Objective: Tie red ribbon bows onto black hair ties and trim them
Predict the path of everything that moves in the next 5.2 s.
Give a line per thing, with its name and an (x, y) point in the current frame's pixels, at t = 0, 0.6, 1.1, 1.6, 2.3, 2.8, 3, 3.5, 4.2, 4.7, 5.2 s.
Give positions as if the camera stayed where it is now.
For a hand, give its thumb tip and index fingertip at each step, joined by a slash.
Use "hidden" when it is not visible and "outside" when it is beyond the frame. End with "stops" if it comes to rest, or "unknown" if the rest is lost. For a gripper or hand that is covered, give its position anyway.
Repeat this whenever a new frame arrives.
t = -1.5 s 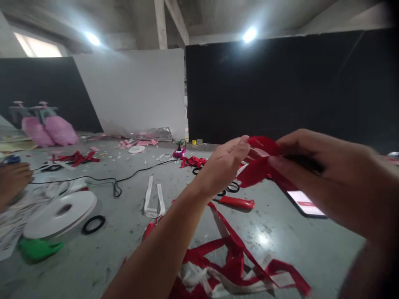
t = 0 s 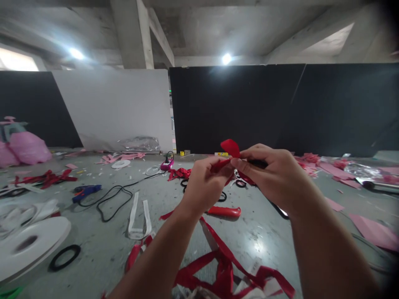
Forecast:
red ribbon bow: (230, 155) (233, 168) (234, 160) (238, 156) (229, 158) (222, 149) (225, 150) (269, 138) (267, 141) (244, 204) (238, 207)
black hair tie: (257, 164) (257, 164) (256, 165) (259, 182) (258, 163) (268, 168) (272, 170) (281, 176) (283, 185) hidden hidden
left hand: (239, 165)/(238, 175) (231, 152)/(243, 169) (234, 167)/(235, 179) (237, 161)/(227, 181) (239, 162)/(232, 178) (228, 154)/(230, 164) (232, 155)/(232, 162) (210, 191)/(206, 193) (212, 204)/(209, 201) (207, 186)/(207, 188) (204, 180)/(203, 186)
right hand: (230, 159)/(229, 160) (236, 160)/(234, 167) (235, 160)/(235, 169) (243, 151)/(239, 169) (237, 157)/(235, 165) (228, 161)/(223, 157) (230, 158)/(223, 157) (276, 138)/(270, 140) (280, 137)/(270, 141) (251, 207)/(247, 207) (246, 209)/(244, 211)

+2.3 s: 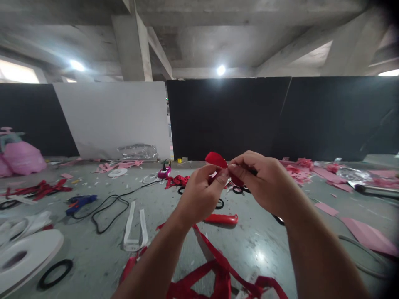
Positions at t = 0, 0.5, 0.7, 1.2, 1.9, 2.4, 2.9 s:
red ribbon bow: (222, 166) (215, 157) (218, 159) (257, 147) (253, 150) (240, 211) (235, 214)
black hair tie: (248, 170) (257, 175) (261, 177) (270, 182) (270, 191) hidden hidden
left hand: (230, 170)/(225, 185) (221, 163)/(223, 171) (224, 163)/(225, 169) (206, 198)/(204, 200) (209, 212)/(207, 209) (204, 193)/(204, 195) (201, 187)/(200, 194)
right hand: (229, 165)/(228, 173) (220, 169)/(216, 165) (222, 166)/(216, 165) (263, 147)/(259, 149) (264, 147)/(257, 151) (247, 214)/(244, 213) (242, 215)/(240, 218)

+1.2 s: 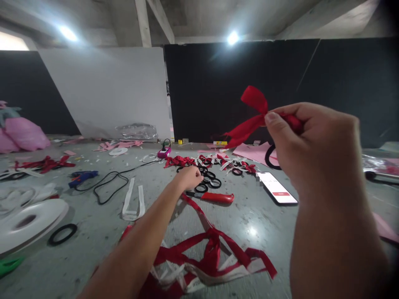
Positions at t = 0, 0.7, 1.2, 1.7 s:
red ribbon bow: (262, 116) (256, 115) (236, 190) (230, 192)
left hand: (203, 177)/(200, 179) (205, 190)/(203, 188) (200, 172)/(201, 174) (198, 166)/(197, 173)
right hand: (269, 115)/(263, 118) (270, 108)/(260, 116) (242, 193)/(239, 192) (238, 194)/(236, 196)

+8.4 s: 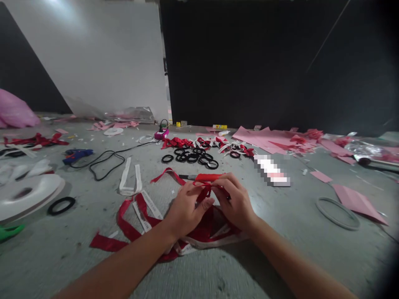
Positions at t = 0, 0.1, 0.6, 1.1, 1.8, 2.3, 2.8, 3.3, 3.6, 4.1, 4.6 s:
red ribbon bow: (206, 189) (202, 191) (198, 191) (196, 188) (197, 185) (205, 190) (186, 177) (187, 178) (193, 185) (205, 203) (221, 191)
black hair tie: hidden hidden hidden hidden hidden hidden (226, 195) (220, 189) (218, 190) (215, 190) (210, 191)
left hand: (212, 199)/(211, 188) (210, 197)/(211, 196) (202, 190)/(198, 206) (199, 188)/(195, 202) (198, 187)/(197, 198) (205, 194)/(205, 206) (188, 176)/(186, 185) (188, 177)/(188, 188) (195, 186)/(191, 198) (205, 200)/(208, 207) (205, 196)/(206, 187)
right hand: (216, 189)/(210, 187) (212, 191)/(206, 189) (212, 194)/(211, 185) (214, 194)/(209, 190) (211, 197)/(211, 188) (206, 202)/(207, 191) (232, 176)/(225, 178) (219, 188)/(216, 180) (209, 197)/(205, 184) (211, 190)/(207, 190) (223, 179)/(216, 182)

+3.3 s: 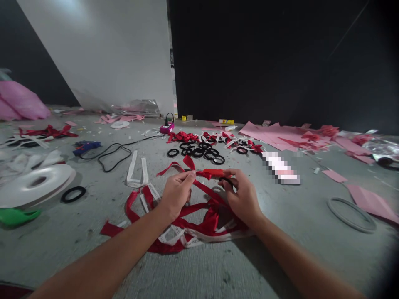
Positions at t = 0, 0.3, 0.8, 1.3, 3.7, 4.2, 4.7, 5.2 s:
red ribbon bow: (194, 172) (200, 179) (211, 198) (228, 187) (228, 184) (233, 182) (230, 184) (227, 184)
black hair tie: (228, 184) (226, 185) (222, 185) (218, 186) (221, 197) (218, 187) (218, 189) (216, 191)
blue hot glue gun: (86, 147) (86, 147) (86, 147) (86, 147) (133, 133) (183, 209) (181, 214) (179, 215)
left hand: (195, 171)/(194, 182) (202, 180)/(197, 192) (212, 194)/(215, 201) (213, 190)/(213, 182) (139, 141)/(136, 137) (178, 201)/(182, 197) (178, 202)/(175, 204) (177, 201)/(170, 205)
right hand: (226, 183)/(223, 175) (216, 192)/(212, 178) (219, 185)/(214, 184) (232, 174)/(224, 177) (228, 178)/(227, 180) (231, 175)/(227, 176) (228, 175)/(225, 178) (226, 176)/(223, 181)

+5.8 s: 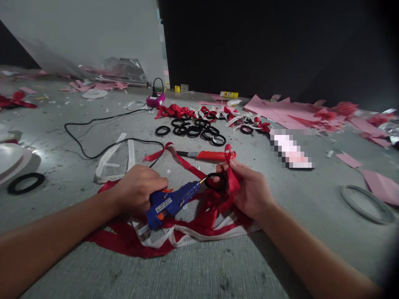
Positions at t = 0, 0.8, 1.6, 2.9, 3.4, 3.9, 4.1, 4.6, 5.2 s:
red ribbon bow: (230, 172) (228, 173) (229, 174) (231, 173) (231, 173) (236, 174) (244, 174) (231, 173) (205, 185)
black hair tie: (216, 181) (216, 181) (216, 182) (216, 183) (217, 184) (218, 185) (220, 184) (206, 186) (172, 165)
blue hot glue gun: (170, 203) (171, 203) (170, 203) hidden (57, 124) (32, 127) (10, 128) stops
right hand: (229, 162)/(224, 166) (226, 165)/(224, 169) (226, 164)/(223, 170) (227, 166)/(226, 169) (227, 169)/(227, 169) (231, 167)/(232, 169) (238, 167)/(239, 170) (231, 166)/(229, 171) (204, 184)/(199, 172)

